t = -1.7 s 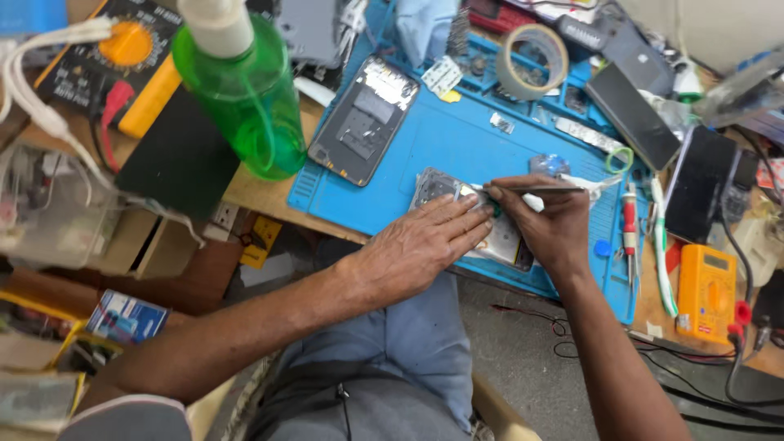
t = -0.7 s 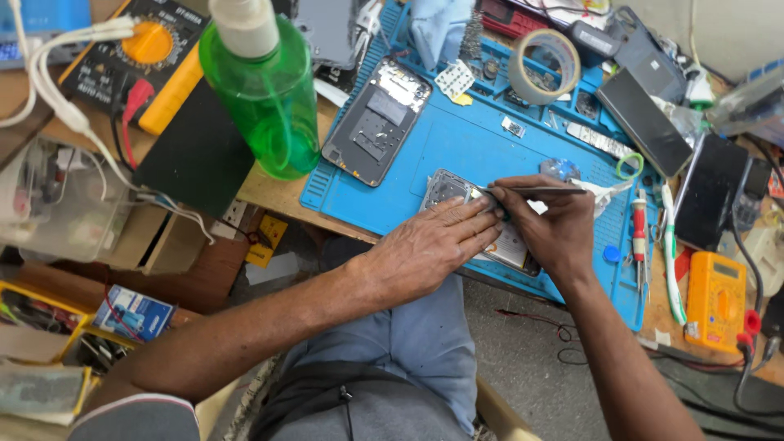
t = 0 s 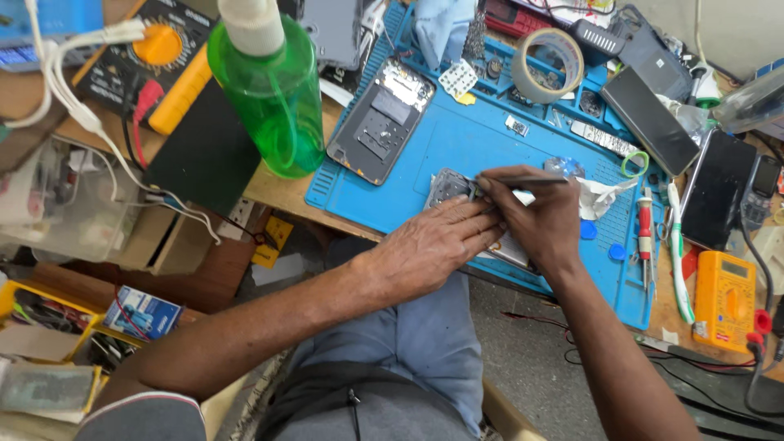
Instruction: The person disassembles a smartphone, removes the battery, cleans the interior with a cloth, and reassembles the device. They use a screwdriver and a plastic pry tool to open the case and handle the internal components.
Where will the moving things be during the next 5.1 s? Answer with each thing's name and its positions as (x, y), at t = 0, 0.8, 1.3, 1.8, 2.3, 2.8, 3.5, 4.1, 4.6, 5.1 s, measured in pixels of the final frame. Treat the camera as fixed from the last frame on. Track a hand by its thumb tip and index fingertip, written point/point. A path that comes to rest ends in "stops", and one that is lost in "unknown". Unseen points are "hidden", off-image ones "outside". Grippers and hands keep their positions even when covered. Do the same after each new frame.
opened smartphone with white battery: (485, 220) (484, 223) (485, 222) (489, 229) (486, 230) (484, 226) (486, 225) (490, 224) (489, 229) (496, 238)
metal tweezers: (524, 181) (521, 186) (527, 183) (541, 193) (638, 250) (638, 237) stops
small white cleaning cloth: (598, 197) (598, 197) (598, 197) (598, 197) (598, 197) (631, 207) (548, 226) (554, 228) (509, 209) (469, 190)
left hand: (468, 250)/(502, 224) (469, 252)/(501, 228) (471, 253)/(502, 228) (470, 253)/(506, 227) (442, 254)/(498, 230) (447, 246)/(497, 228) (454, 242)/(498, 224) (462, 247)/(499, 228) (458, 248)/(500, 230) (464, 252)/(504, 232)
right hand: (491, 182)/(490, 174) (486, 184)/(486, 176) (491, 182)/(492, 175) (497, 185)/(498, 179) (618, 259)/(629, 243) (612, 203)/(612, 191) (532, 213)/(530, 206) (547, 225)/(546, 216) (499, 196)/(496, 191) (480, 182)/(479, 174)

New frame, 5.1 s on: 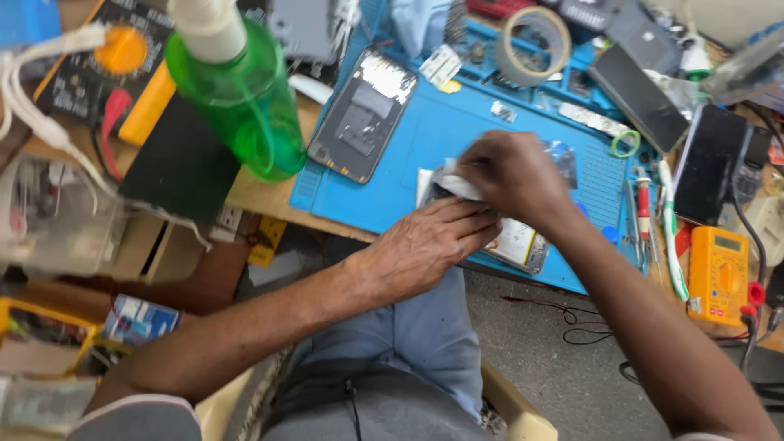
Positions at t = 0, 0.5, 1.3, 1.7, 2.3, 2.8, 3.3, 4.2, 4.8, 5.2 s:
opened smartphone with white battery: (490, 228) (490, 230) (482, 218) (488, 224) (486, 219) (489, 221) (486, 222) (478, 202) stops
small white cleaning cloth: (457, 183) (443, 174) (549, 230) (485, 198) (531, 221) (603, 153) (617, 281) (588, 254) (546, 215) (539, 229)
left hand: (458, 245)/(497, 222) (456, 246)/(494, 224) (442, 239)/(497, 219) (450, 243)/(499, 222) (443, 240)/(499, 222) (469, 229)/(502, 198) (491, 186)/(485, 177) (469, 245)/(494, 197) (482, 240)/(508, 207) (484, 243)/(513, 206)
right hand: (470, 172)/(468, 163) (452, 166)/(456, 160) (538, 212)/(542, 205) (485, 184)/(491, 181) (531, 206)/(529, 201) (611, 134)/(610, 129) (624, 270)/(628, 263) (570, 251)/(585, 234) (530, 208)/(537, 214) (532, 217)/(544, 224)

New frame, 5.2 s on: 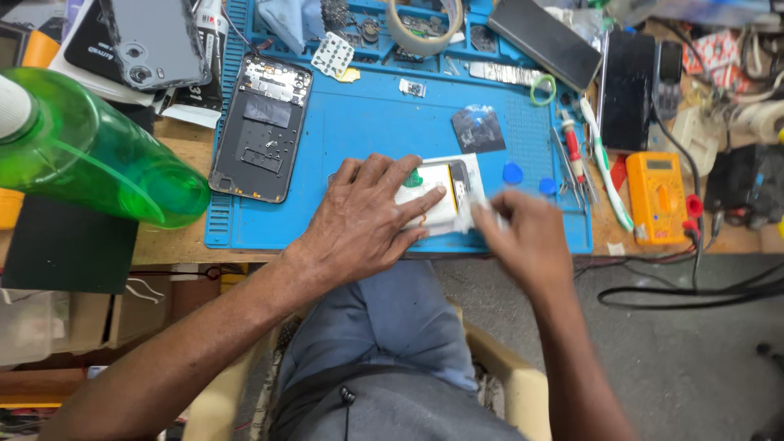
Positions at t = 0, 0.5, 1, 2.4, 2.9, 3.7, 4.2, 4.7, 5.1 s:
small white cleaning cloth: (469, 212) (472, 194) (465, 162) (469, 212) (452, 215) (412, 135) (405, 128) (419, 158) (392, 116)
left hand: (423, 237)/(443, 192) (421, 232)/(438, 194) (423, 236)/(442, 199) (403, 269)/(388, 186) (417, 283)/(427, 197) (422, 282)/(430, 202) (425, 282)/(433, 203) (420, 289)/(426, 207) (418, 285)/(430, 209)
right hand: (469, 197)/(484, 200) (468, 190)/(483, 192) (464, 175)/(480, 174) (470, 214)/(466, 213) (460, 214)/(468, 211) (421, 137)/(433, 134) (414, 134)/(438, 138) (413, 135)/(427, 132) (401, 108)/(414, 105)

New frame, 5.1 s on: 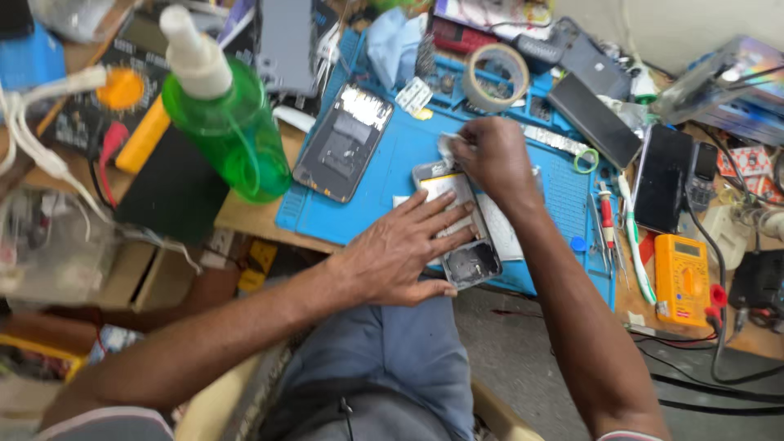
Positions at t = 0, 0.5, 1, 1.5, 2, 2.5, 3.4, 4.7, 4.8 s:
small white cleaning cloth: (448, 149) (456, 164) (454, 170) (495, 256) (481, 220) (498, 257) (482, 221) (498, 263) (492, 255)
right hand: (458, 143)/(469, 144) (460, 165)/(464, 154) (463, 171)/(474, 169) (493, 247)/(506, 245) (488, 223)/(498, 221) (492, 243)/(504, 240) (488, 224)/(502, 222) (500, 256)/(509, 256) (491, 242)/(502, 242)

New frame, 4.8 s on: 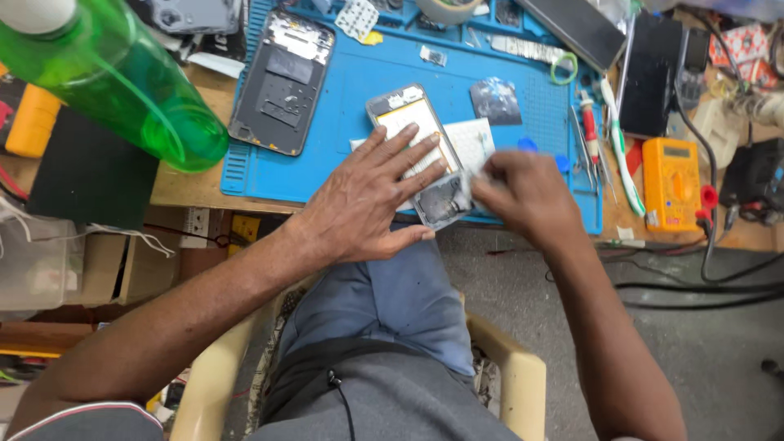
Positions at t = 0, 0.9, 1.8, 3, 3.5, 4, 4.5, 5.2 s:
opened smartphone with white battery: (420, 157) (408, 164) (398, 167) (404, 174) stops
metal tweezers: (582, 146) (582, 146) hidden (595, 171) (569, 223) (528, 158) (517, 136) (549, 140)
small white cleaning cloth: (464, 191) (496, 203) (518, 93) (563, 83) stops
left hand: (429, 238)/(438, 163) (434, 212)/(455, 152) (426, 208)/(447, 152) (459, 251)/(468, 195) (461, 238)/(444, 235) (437, 211)/(454, 165) (438, 209)/(452, 167) (446, 198)/(457, 151)
right hand: (464, 178)/(478, 176) (496, 193)/(498, 188) (522, 84)/(520, 78) (591, 196)/(590, 179) (524, 230)/(535, 218) (495, 153)/(502, 149) (487, 144)/(496, 146) (514, 135)/(517, 138)

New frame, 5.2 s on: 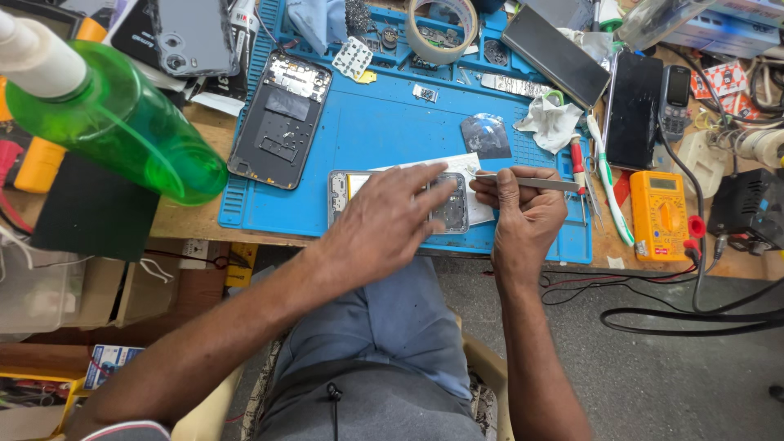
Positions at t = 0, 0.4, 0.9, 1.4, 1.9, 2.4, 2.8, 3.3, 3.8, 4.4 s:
opened smartphone with white battery: (398, 203) (394, 200) (403, 189) (464, 162) (420, 153) (358, 137) (397, 122) (452, 155) (457, 161) (469, 160)
metal tweezers: (533, 183) (570, 194) (570, 175) (581, 238) stops
blue plastic pry pick: (516, 176) (516, 176) (516, 176) (516, 176) (516, 176) (516, 176) (510, 180) (567, 128) (498, 127) (504, 124)
left hand: (439, 227)/(450, 183) (474, 164)/(467, 159) (403, 225)/(422, 154) (454, 220)/(442, 116) (379, 103)/(420, 88) (317, 83)/(385, 97) (440, 127)/(386, 55) (453, 153)/(457, 121) (467, 152)/(469, 124) (485, 141)/(486, 119)
right hand: (505, 168)/(509, 170) (538, 169)/(546, 162) (539, 180)/(545, 165) (473, 186)/(479, 163) (457, 160)/(457, 134) (564, 146)/(565, 127) (506, 190)/(519, 171) (565, 148)/(572, 127) (500, 140)/(503, 101) (514, 133)/(516, 101)

